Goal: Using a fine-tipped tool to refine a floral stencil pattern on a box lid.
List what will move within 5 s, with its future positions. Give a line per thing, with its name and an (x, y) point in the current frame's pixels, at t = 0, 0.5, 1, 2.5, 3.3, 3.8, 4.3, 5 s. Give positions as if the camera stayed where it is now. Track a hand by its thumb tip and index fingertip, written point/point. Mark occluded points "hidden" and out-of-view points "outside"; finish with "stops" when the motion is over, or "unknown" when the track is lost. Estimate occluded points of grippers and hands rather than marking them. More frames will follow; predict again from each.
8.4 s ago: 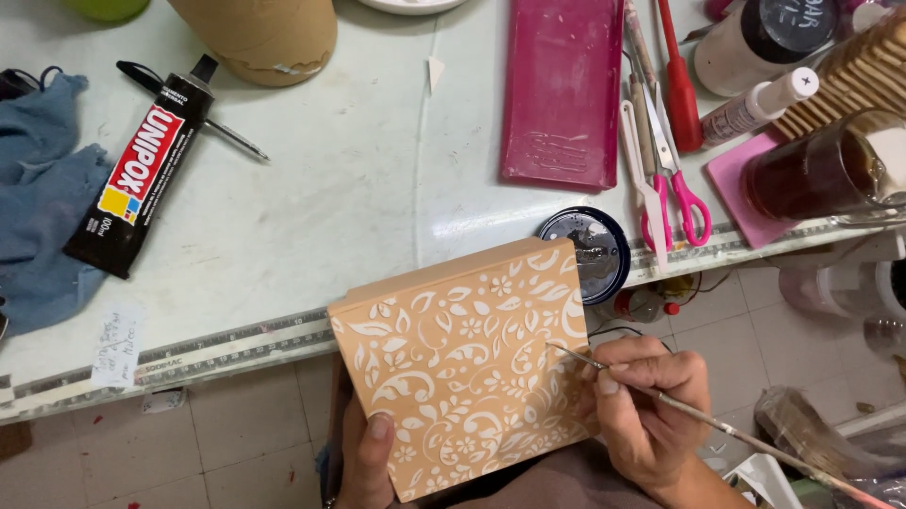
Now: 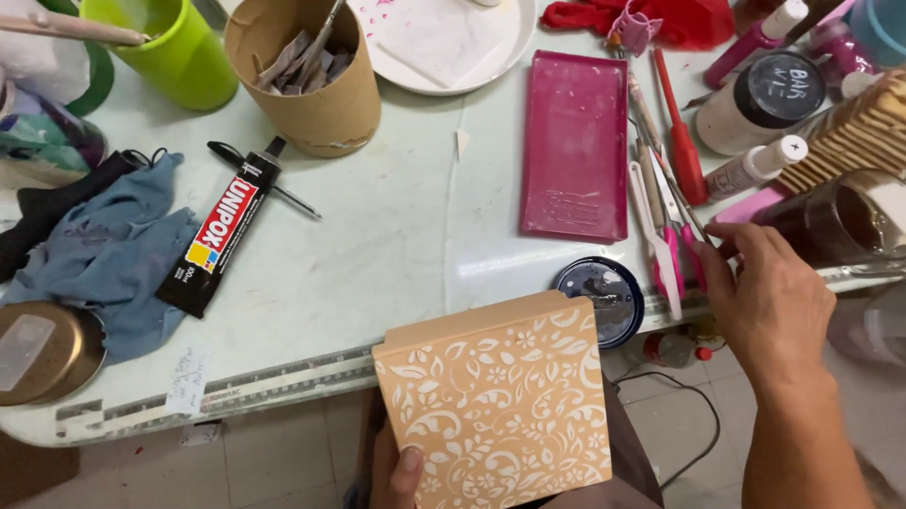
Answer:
tan box with white floral pattern: hidden hidden (495, 402) hidden hidden hidden (486, 406) (451, 362)
thin fine-tipped paintbrush: (688, 215) (678, 201) (661, 203) stops
right hand: (702, 247)/(716, 230) (698, 258)/(711, 246) (630, 335)/(627, 338) (536, 385)/(525, 345) (548, 386)/(523, 351) (543, 387)/(525, 351) (541, 379)/(527, 345) (601, 368)/(616, 343)

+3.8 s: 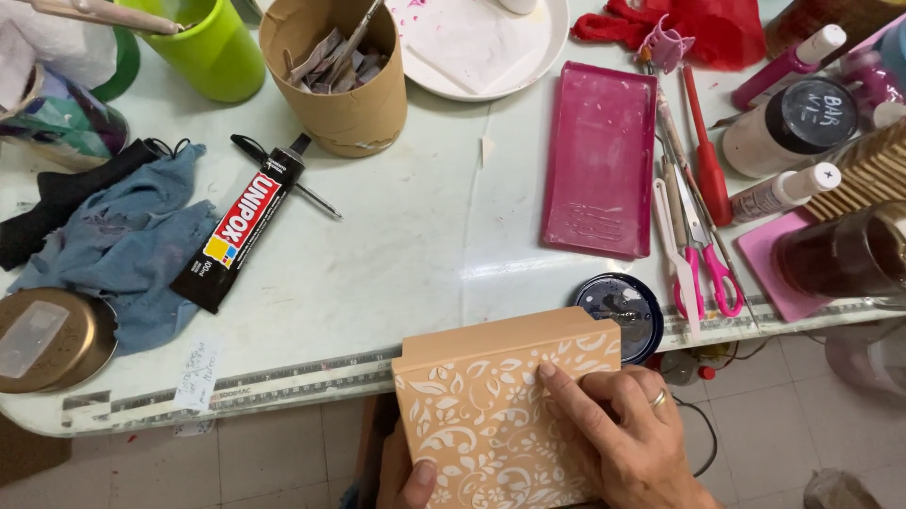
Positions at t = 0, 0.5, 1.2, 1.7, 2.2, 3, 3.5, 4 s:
tan box with white floral pattern: hidden (508, 419) (473, 373) (442, 349) (446, 352) (453, 329) (388, 335) (426, 333)
right hand: (572, 405)/(555, 367) (569, 397)/(558, 362) (627, 388)/(644, 363) (598, 418)/(580, 374) (577, 418)/(573, 380) (576, 409)/(576, 386) (704, 354)/(718, 351) (729, 284)/(745, 280)

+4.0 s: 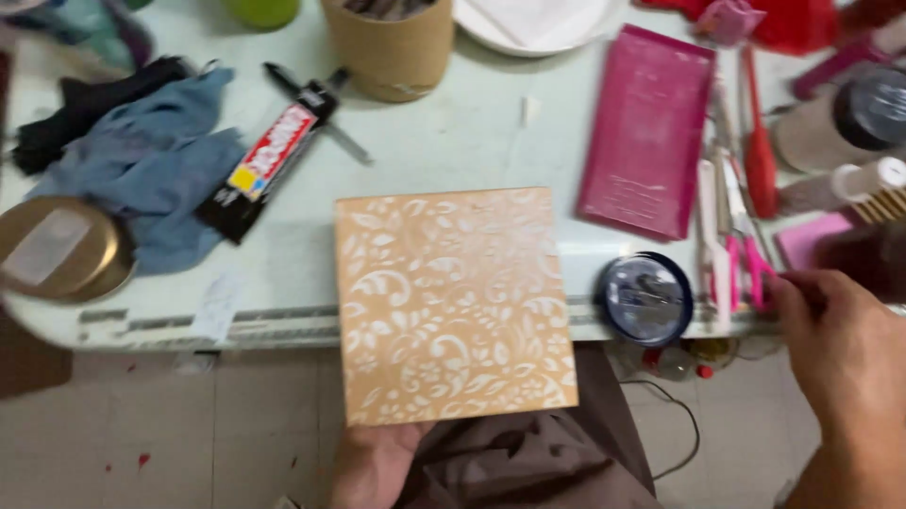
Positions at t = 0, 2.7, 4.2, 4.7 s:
thin fine-tipped paintbrush: (750, 215) (812, 377) (550, 425) (550, 427)
right hand: (773, 280)/(787, 278) (726, 316)/(739, 314) (498, 418)/(516, 419) (498, 420)/(514, 421)

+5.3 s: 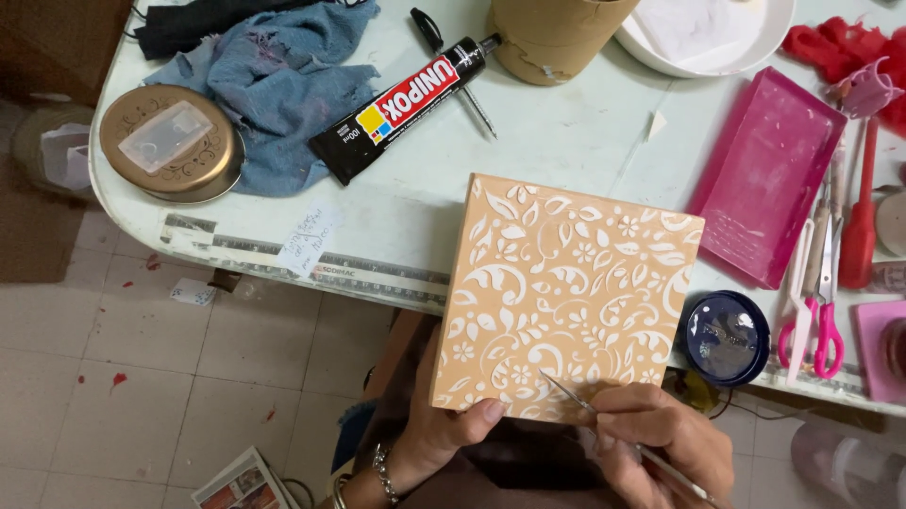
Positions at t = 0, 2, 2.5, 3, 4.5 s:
thin fine-tipped paintbrush: (654, 457) (839, 438) (820, 425) (698, 467) (645, 455)
right hand: (593, 431)/(609, 440) (766, 364)/(764, 365) (757, 359)/(754, 359) (659, 445)/(665, 454) (596, 430)/(606, 438)

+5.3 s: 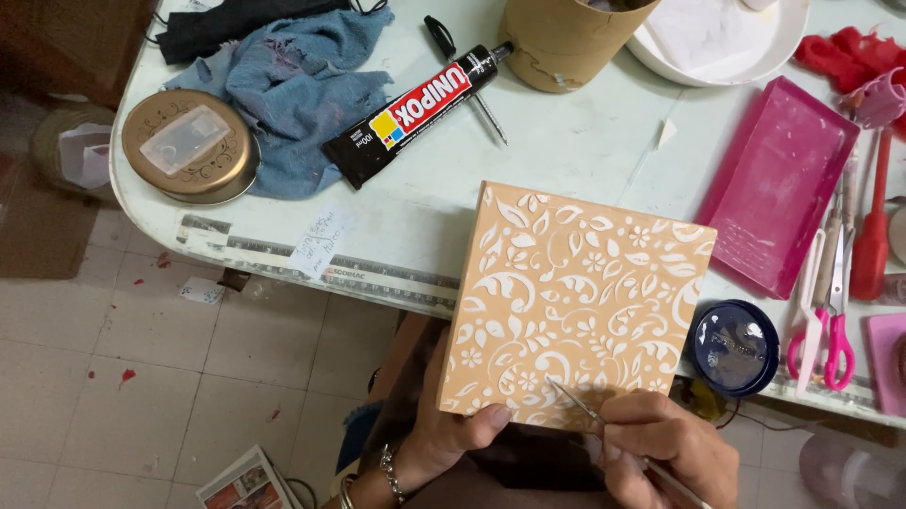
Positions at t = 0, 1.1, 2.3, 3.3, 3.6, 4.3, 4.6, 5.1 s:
tan box with white floral pattern: (575, 307) (574, 307) (574, 311) (586, 327) (586, 326) (581, 316) stops
thin fine-tipped paintbrush: (654, 465) (654, 466) (653, 455) (776, 427) (703, 451) (546, 425) (541, 422) (540, 420)
left hand: (504, 409)/(491, 325) (505, 410)/(492, 328) (507, 412)/(495, 325) (496, 419)/(489, 326) (497, 418)/(484, 330) (494, 424)/(477, 341) stops
right hand: (605, 439)/(615, 450) (605, 439)/(613, 450) (607, 453)/(597, 430) (772, 445)/(767, 420) (671, 418)/(668, 456) (521, 399)/(549, 427) (511, 400)/(540, 423) (509, 410)/(533, 415)

